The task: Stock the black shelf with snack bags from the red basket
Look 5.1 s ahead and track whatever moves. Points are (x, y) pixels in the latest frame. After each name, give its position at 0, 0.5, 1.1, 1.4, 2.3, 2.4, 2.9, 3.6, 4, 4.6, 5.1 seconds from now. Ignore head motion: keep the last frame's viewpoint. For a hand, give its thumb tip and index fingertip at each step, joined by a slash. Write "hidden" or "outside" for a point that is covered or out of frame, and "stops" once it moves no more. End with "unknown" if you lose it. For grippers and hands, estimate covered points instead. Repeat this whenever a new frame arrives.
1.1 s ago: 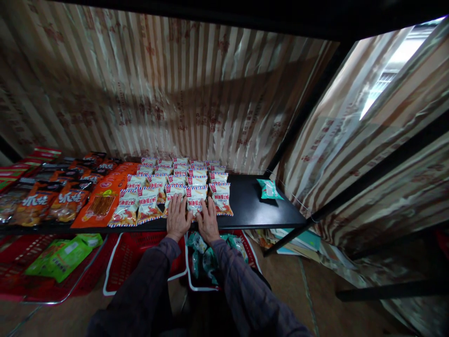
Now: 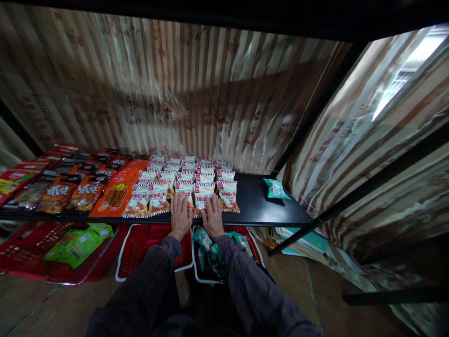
left hand: (189, 209)/(187, 196) (168, 202)/(161, 190) (171, 204)/(166, 191) (186, 211)/(187, 198) (195, 218)/(197, 206) (200, 221)/(202, 208) (214, 215)/(210, 200) (215, 205)/(211, 192) (214, 201)/(211, 188) (214, 202)/(215, 190) (215, 202)/(215, 190)
right hand: (204, 210)/(206, 197) (202, 210)/(204, 197) (200, 209)/(202, 196) (199, 208)/(201, 195) (203, 209)/(203, 196) (207, 209)/(208, 196) (222, 203)/(232, 192) (222, 202)/(230, 191) (223, 197)/(226, 187) (222, 198)/(227, 188) (223, 201)/(227, 190)

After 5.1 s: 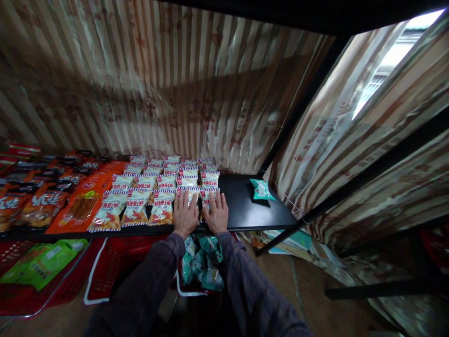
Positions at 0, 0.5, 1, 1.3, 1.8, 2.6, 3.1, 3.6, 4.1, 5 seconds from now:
left hand: (196, 208)/(197, 194) (196, 211)/(195, 196) (184, 206)/(178, 195) (185, 201)/(180, 190) (191, 252)/(192, 236) (180, 272)/(186, 260) (185, 294)/(188, 288) (179, 316)/(187, 314) unknown
right hand: (206, 205)/(210, 194) (210, 209)/(213, 197) (201, 208)/(203, 195) (198, 201)/(199, 190) (195, 241)/(192, 227) (187, 265)/(182, 257) (188, 282)/(190, 279) (193, 293)/(189, 295) (187, 283)/(187, 285) (222, 191)/(223, 187)

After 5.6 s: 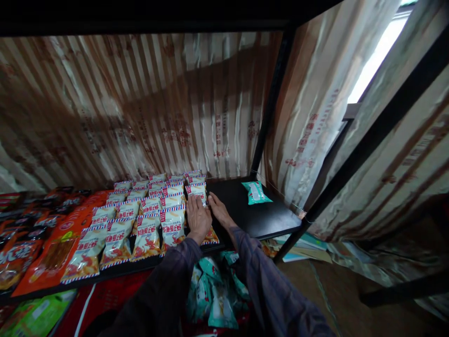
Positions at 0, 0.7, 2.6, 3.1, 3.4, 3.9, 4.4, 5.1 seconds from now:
left hand: (204, 209)/(198, 197) (207, 203)/(200, 191) (203, 198)/(197, 187) (212, 229)/(204, 213) (208, 230)/(202, 214) (209, 231)/(202, 214) (184, 246)/(176, 229) (179, 248)/(171, 229)
right hand: (208, 196)/(208, 193) (209, 180)/(205, 181) (207, 176)/(201, 179) (214, 196)/(209, 194) (210, 196)/(203, 194) (211, 204)/(210, 198) (209, 221)/(211, 210) (176, 222)/(178, 211)

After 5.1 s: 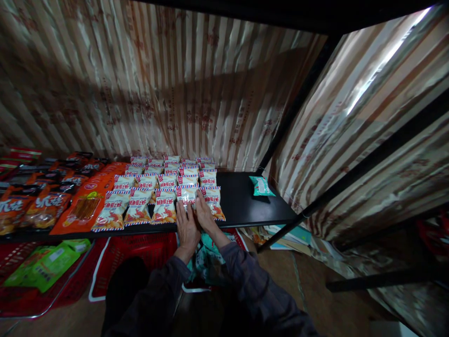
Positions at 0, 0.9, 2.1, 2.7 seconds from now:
left hand: (194, 220)/(189, 204) (211, 227)/(209, 210) (215, 225)/(213, 209) (216, 228)/(216, 210)
right hand: (198, 197)/(196, 190) (226, 199)/(226, 193) (223, 192)/(222, 190) (225, 201)/(221, 196)

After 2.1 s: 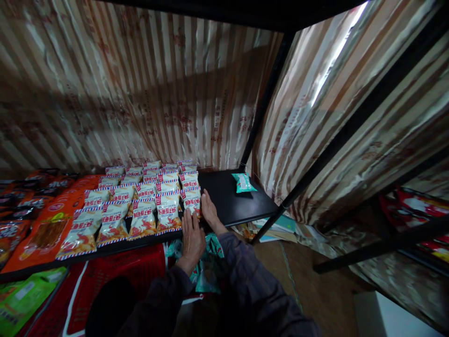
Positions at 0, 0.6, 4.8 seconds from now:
left hand: (198, 229)/(195, 212) (199, 232)/(197, 213) (206, 254)/(202, 251)
right hand: (204, 194)/(204, 190) (206, 203)/(203, 197) (219, 246)/(216, 243)

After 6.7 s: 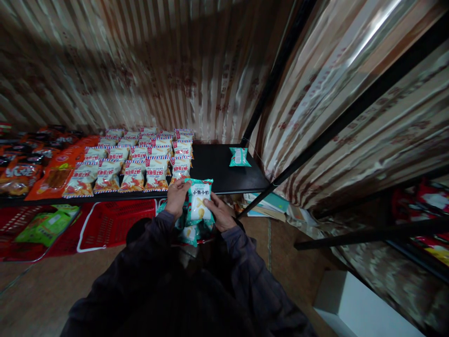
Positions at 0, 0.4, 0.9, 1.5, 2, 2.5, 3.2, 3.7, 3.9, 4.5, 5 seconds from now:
teal snack bag with white label: (200, 201) (195, 195) (203, 189) (205, 187) (208, 185) (205, 192) (206, 193) (206, 193) (206, 192) (206, 190) (212, 190)
left hand: (193, 181)/(191, 182) (188, 176)/(185, 180) (190, 175)/(190, 178) (201, 195)/(197, 188) (200, 187)/(195, 179) unknown
right hand: (204, 201)/(202, 191) (203, 204)/(204, 189) (210, 197)/(210, 189) (208, 199)/(213, 186) (211, 202)/(218, 185) (217, 210)/(212, 193) (217, 209)/(213, 207) (213, 212)/(208, 214) (212, 215)/(207, 216) (219, 204)/(220, 201) (226, 204)/(227, 199)

